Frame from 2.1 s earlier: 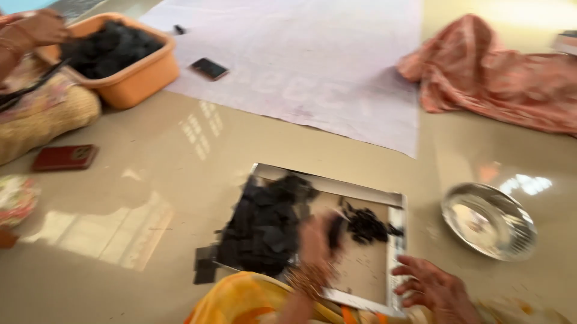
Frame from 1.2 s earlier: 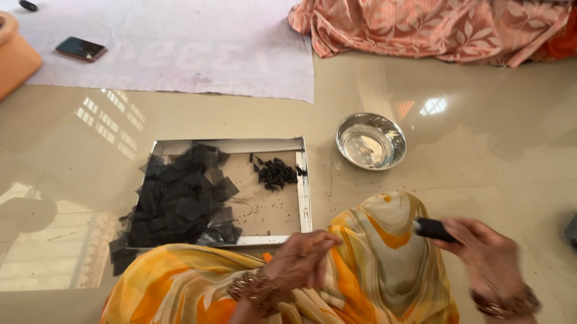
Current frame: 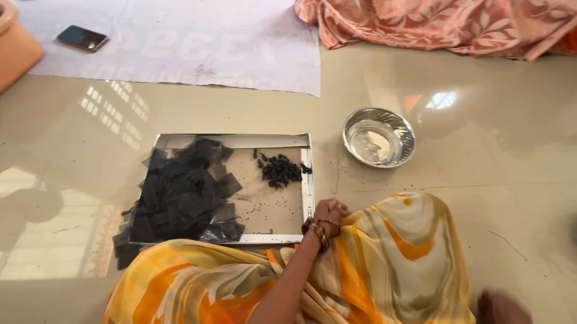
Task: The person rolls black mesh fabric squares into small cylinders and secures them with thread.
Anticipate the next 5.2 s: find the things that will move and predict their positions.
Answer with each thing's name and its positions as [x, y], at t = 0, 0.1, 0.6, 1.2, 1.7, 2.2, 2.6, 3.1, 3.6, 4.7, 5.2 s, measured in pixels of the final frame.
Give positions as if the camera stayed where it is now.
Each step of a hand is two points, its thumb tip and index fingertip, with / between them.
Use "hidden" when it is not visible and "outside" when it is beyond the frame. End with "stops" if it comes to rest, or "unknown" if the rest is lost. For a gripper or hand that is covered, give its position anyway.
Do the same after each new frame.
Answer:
thin black thread strand: hidden hidden hidden [269, 234] [336, 210] [328, 196] [327, 195] [332, 198] [333, 201] [270, 226] [272, 220]
small rolled black mesh piece: [306, 168] [306, 168] [306, 168] [306, 168] [306, 168] [306, 168] [306, 168] [306, 168] [306, 168] hidden [258, 190]
left hand: [340, 204]/[339, 208] [337, 207]/[340, 212] [317, 215]/[323, 229] [162, 246]/[174, 244] [317, 209]/[319, 214] [292, 195]/[293, 201] [282, 191]/[281, 197] [282, 194]/[281, 200] [274, 196]/[275, 201] [259, 208]/[257, 215] [256, 201]/[262, 204]
right hand: [483, 282]/[491, 278] [485, 286]/[491, 278] [331, 232]/[325, 213] [362, 218]/[365, 224] [351, 205]/[354, 210] [360, 192]/[362, 198] [367, 193]/[372, 199] [380, 198]/[383, 201] [388, 201]/[392, 205] [317, 174]/[315, 177] [269, 197]/[267, 189]

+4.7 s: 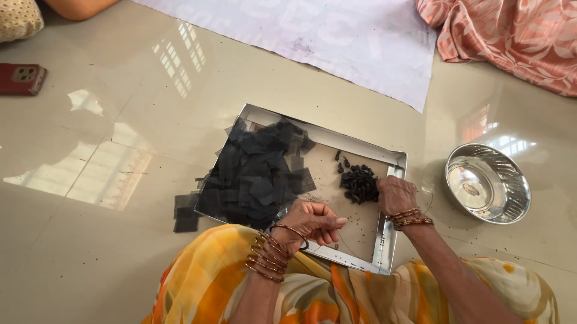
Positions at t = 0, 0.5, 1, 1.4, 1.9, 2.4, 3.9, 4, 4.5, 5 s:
thin black thread strand: [348, 243] [354, 238] [346, 241] [343, 230] hidden hidden [340, 216] stops
small rolled black mesh piece: hidden [358, 207] [345, 221] [344, 218] [340, 216] [339, 215] [330, 216] [331, 218] [334, 218] [344, 221]
left hand: [341, 220]/[335, 226] [343, 213]/[345, 216] [338, 215]/[335, 218] [342, 213]/[339, 214] [337, 208]/[332, 208] [336, 209]/[330, 211] [331, 212]/[324, 213] [332, 214]/[326, 215] [336, 215]/[330, 217] [343, 219]/[337, 219]
right hand: [388, 192]/[385, 194] [358, 213]/[359, 203] [347, 229]/[351, 215] [350, 221]/[350, 215] [342, 222]/[345, 213] [341, 222]/[345, 211] [356, 218]/[349, 221] [356, 215]/[349, 218] [362, 212]/[354, 215] [340, 227]/[336, 235]

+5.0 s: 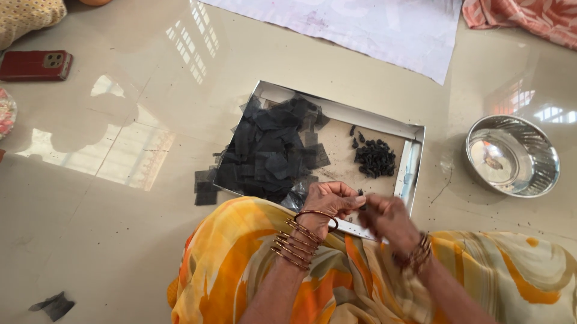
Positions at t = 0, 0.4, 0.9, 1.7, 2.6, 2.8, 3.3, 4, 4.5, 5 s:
thin black thread strand: [360, 194] [360, 195] [366, 201] [375, 210] hidden hidden hidden [381, 185] [353, 209] [363, 198]
small rolled black mesh piece: [362, 198] [356, 196] [367, 200] [354, 206] [367, 213] [367, 212] [366, 211] [338, 174] [350, 186] [356, 191]
left hand: [361, 198]/[354, 198] [357, 195]/[350, 197] [366, 199]/[359, 199] [356, 207]/[354, 205] [363, 211]/[363, 203] [362, 211]/[364, 203] [362, 212]/[363, 210] [343, 178]/[341, 177] [347, 186]/[346, 186] [352, 192]/[352, 191]
right hand: [358, 207]/[353, 214] [373, 189]/[368, 195] [363, 214]/[355, 216] [399, 210]/[393, 213] [388, 226]/[368, 202] [390, 226]/[370, 203] [385, 224]/[366, 204] [436, 197]/[439, 197] [387, 204]/[383, 197] [391, 179]/[377, 182]

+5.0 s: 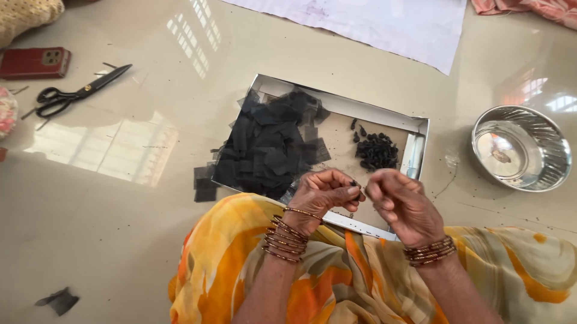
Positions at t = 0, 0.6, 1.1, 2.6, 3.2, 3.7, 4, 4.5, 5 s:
thin black thread strand: [362, 194] [365, 188] hidden hidden [360, 190] [355, 202] [391, 184] [332, 204] hidden
small rolled black mesh piece: [355, 187] [346, 182] [360, 188] [323, 173] [343, 191] [346, 198] [330, 184] [324, 176] [338, 194]
small rolled black mesh piece: hidden hidden hidden hidden hidden hidden hidden [356, 175] [349, 202]
left hand: [351, 188]/[351, 187] [345, 184]/[343, 182] [354, 190]/[354, 188] [321, 170]/[321, 173] [342, 190]/[342, 190] [345, 193]/[344, 193] [329, 180]/[334, 179] [330, 179]/[326, 181] [343, 197]/[343, 195]
right hand: [392, 175]/[377, 177] [397, 184]/[387, 185] [379, 194]/[362, 179] [429, 198]/[410, 197] [387, 181]/[374, 190] [377, 185]/[365, 191] [447, 190]/[449, 179] [359, 181]/[363, 180] [359, 197]/[351, 195]

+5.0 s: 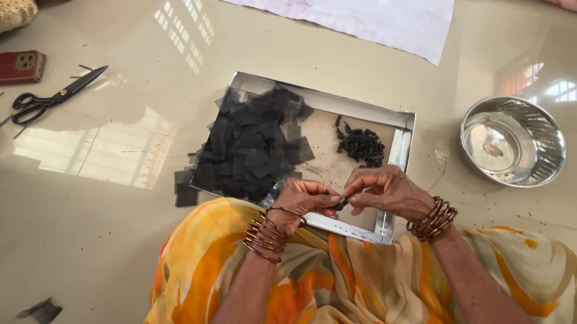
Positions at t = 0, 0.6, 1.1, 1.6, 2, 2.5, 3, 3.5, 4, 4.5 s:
thin black thread strand: hidden hidden hidden hidden hidden hidden [358, 188] [334, 193] [321, 205] [351, 192]
small rolled black mesh piece: [330, 194] [329, 191] [326, 182] [330, 180] [339, 186] [332, 184] [325, 180] [325, 178] [325, 176] [344, 198]
small rolled black mesh piece: [341, 203] [333, 202] [332, 192] [333, 194] [341, 194] [335, 195] [329, 192] [329, 190] [331, 188] [345, 210]
left hand: [335, 198]/[336, 196] [329, 198]/[329, 194] [327, 186]/[325, 186] [331, 185]/[327, 185] [338, 191]/[335, 189] [333, 189]/[328, 192] [326, 184]/[321, 188] [327, 185]/[322, 186] [325, 180]/[323, 180] [342, 201]/[339, 199]
right hand: [351, 199]/[343, 197] [341, 197]/[338, 191] [333, 198]/[335, 186] [340, 192]/[338, 185] [350, 194]/[344, 193] [343, 206]/[341, 212] [382, 190]/[380, 174] [348, 190]/[341, 196] [330, 212]/[319, 218] [358, 182]/[354, 190]

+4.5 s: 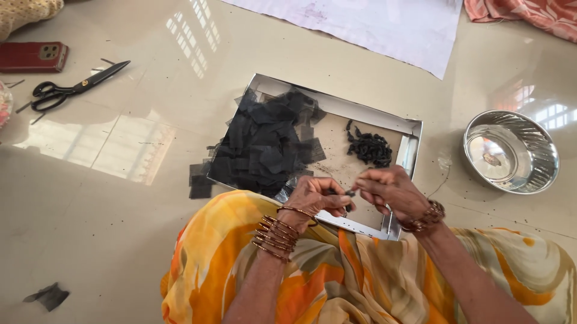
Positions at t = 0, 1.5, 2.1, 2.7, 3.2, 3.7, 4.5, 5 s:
thin black thread strand: [354, 190] hidden hidden [352, 178] [354, 176] [357, 174] hidden hidden
small rolled black mesh piece: [348, 194] hidden [344, 179] [326, 168] [316, 167] [328, 170] [338, 195] [341, 183]
small rolled black mesh piece: [348, 206] [345, 213] [351, 187] [329, 177] [317, 177] [329, 180] [341, 207] [349, 192]
left hand: [346, 197]/[343, 196] [343, 201]/[343, 198] [339, 183]/[338, 180] [322, 175]/[323, 169] [310, 169]/[310, 164] [324, 173]/[322, 168] [336, 196]/[339, 192] [343, 185]/[348, 179]
right hand: [361, 180]/[357, 188] [364, 210]/[345, 191] [364, 203]/[367, 176] [388, 191]/[390, 184] [433, 179]/[422, 172] [402, 175]/[385, 172] [364, 195]/[336, 185] [362, 200]/[354, 182]

